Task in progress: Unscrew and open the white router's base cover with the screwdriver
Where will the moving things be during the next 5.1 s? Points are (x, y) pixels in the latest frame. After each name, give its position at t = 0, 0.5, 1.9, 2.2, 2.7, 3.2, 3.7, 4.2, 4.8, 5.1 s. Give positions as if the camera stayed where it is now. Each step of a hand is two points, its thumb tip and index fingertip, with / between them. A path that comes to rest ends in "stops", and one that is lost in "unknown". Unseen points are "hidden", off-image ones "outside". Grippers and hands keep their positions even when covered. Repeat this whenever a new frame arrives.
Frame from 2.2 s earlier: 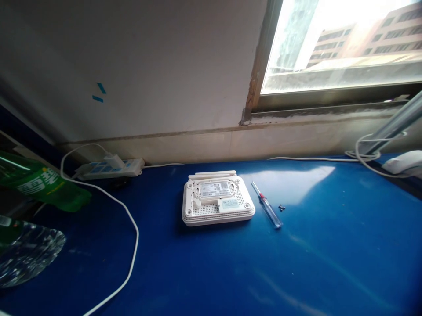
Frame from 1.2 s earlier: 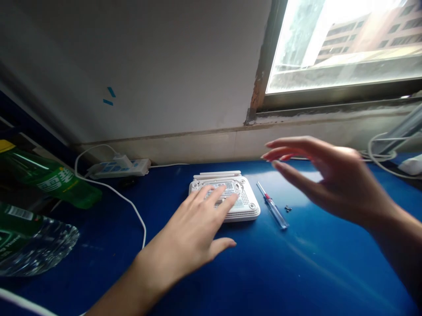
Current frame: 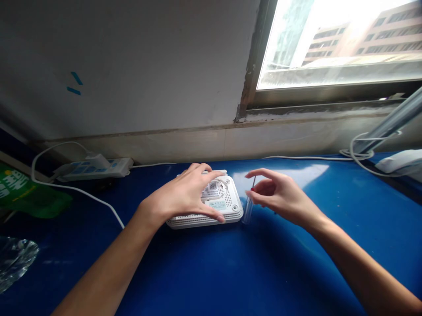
white perforated router base cover: (207, 198) (206, 206) (206, 206) (206, 206) (206, 206) (208, 201) (207, 204) (204, 193) (205, 210) (205, 210)
white router body with circuit board: (207, 205) (207, 212) (207, 212) (207, 212) (207, 212) (208, 208) (207, 211) (205, 201) (205, 217) (206, 217)
clear-handled screwdriver with red collar: (250, 201) (232, 182) (236, 185) (238, 183) (254, 173) (272, 197) (266, 207) (261, 192) (267, 199) (264, 200)
left hand: (226, 221)/(226, 173) (238, 189)/(231, 194) (220, 194)/(220, 189) (228, 193)/(228, 186) (250, 195)/(235, 185) (221, 231)/(230, 177) (220, 235)/(234, 181) (223, 214)/(227, 165) (217, 245)/(238, 188) (218, 246)/(238, 188)
right hand: (245, 193)/(245, 184) (250, 173)/(252, 171) (243, 188)/(246, 183) (245, 182)/(244, 180) (259, 169)/(254, 169) (265, 203)/(265, 203) (258, 212)/(260, 214) (256, 189)/(252, 196) (260, 200)/(263, 205) (253, 202)/(258, 207)

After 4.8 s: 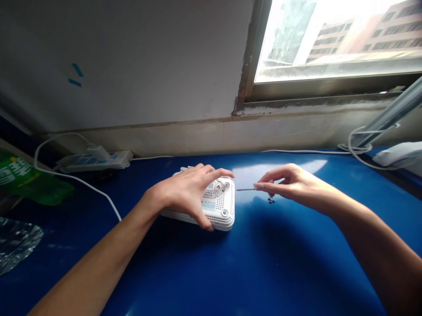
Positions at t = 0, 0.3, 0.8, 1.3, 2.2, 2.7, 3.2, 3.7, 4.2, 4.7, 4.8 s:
white perforated router base cover: (200, 196) (201, 196) (202, 180) (205, 182) (208, 184) (205, 185) (202, 184) (198, 181) (199, 181) (198, 177) (196, 172)
white router body with circuit board: (200, 202) (201, 202) (202, 187) (206, 188) (209, 189) (206, 190) (201, 189) (198, 186) (200, 186) (199, 183) (198, 179)
clear-handled screwdriver with red collar: (262, 189) (259, 190) (253, 175) (262, 173) (256, 196) (258, 192) (250, 191) (245, 201) (243, 205) (234, 205) (229, 201)
left hand: (212, 230)/(234, 177) (212, 231)/(234, 178) (217, 209)/(228, 154) (229, 200)/(223, 157) (214, 215)/(212, 170) (214, 223)/(204, 174) (215, 217)/(198, 172) (213, 217)/(191, 171) (214, 217)/(194, 173) (207, 209)/(191, 172) (205, 205)/(186, 168)
right hand: (254, 188)/(258, 194) (248, 190)/(253, 196) (246, 169)/(242, 178) (255, 170)/(254, 175) (246, 199)/(243, 200) (247, 195)/(244, 195) (241, 196)/(240, 192) (236, 203)/(236, 206) (236, 208)/(233, 209) (228, 210)/(217, 202) (221, 206)/(211, 200)

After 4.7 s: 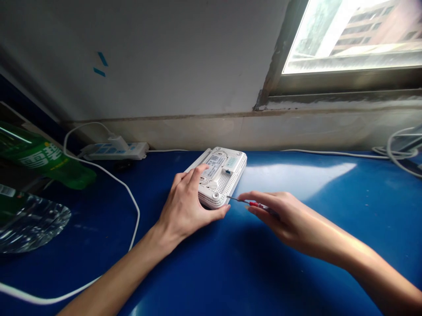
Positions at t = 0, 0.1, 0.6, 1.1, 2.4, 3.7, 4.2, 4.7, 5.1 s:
white perforated router base cover: (218, 173) (216, 167) (222, 182) (231, 192) (207, 165) (191, 178) (197, 181) stops
white router body with circuit board: (218, 179) (217, 175) (223, 189) (231, 198) (233, 199) (243, 226) stops
clear-handled screwdriver with red collar: (255, 205) (250, 200) (276, 179) (273, 191) (274, 192) hidden hidden hidden hidden
left hand: (225, 206)/(209, 167) (223, 201)/(204, 163) (202, 216)/(214, 170) (213, 224)/(226, 175) (194, 173)/(187, 167) (178, 158)/(169, 139) (174, 156)/(173, 146) (186, 160)/(187, 154) (186, 159)/(185, 154)
right hand: (249, 209)/(235, 200) (242, 204)/(230, 197) (271, 178)/(262, 164) (267, 194)/(262, 192) (254, 200)/(250, 180) (215, 171)/(216, 167) (212, 169)/(216, 165) (216, 176)/(217, 177) (216, 176)/(217, 178)

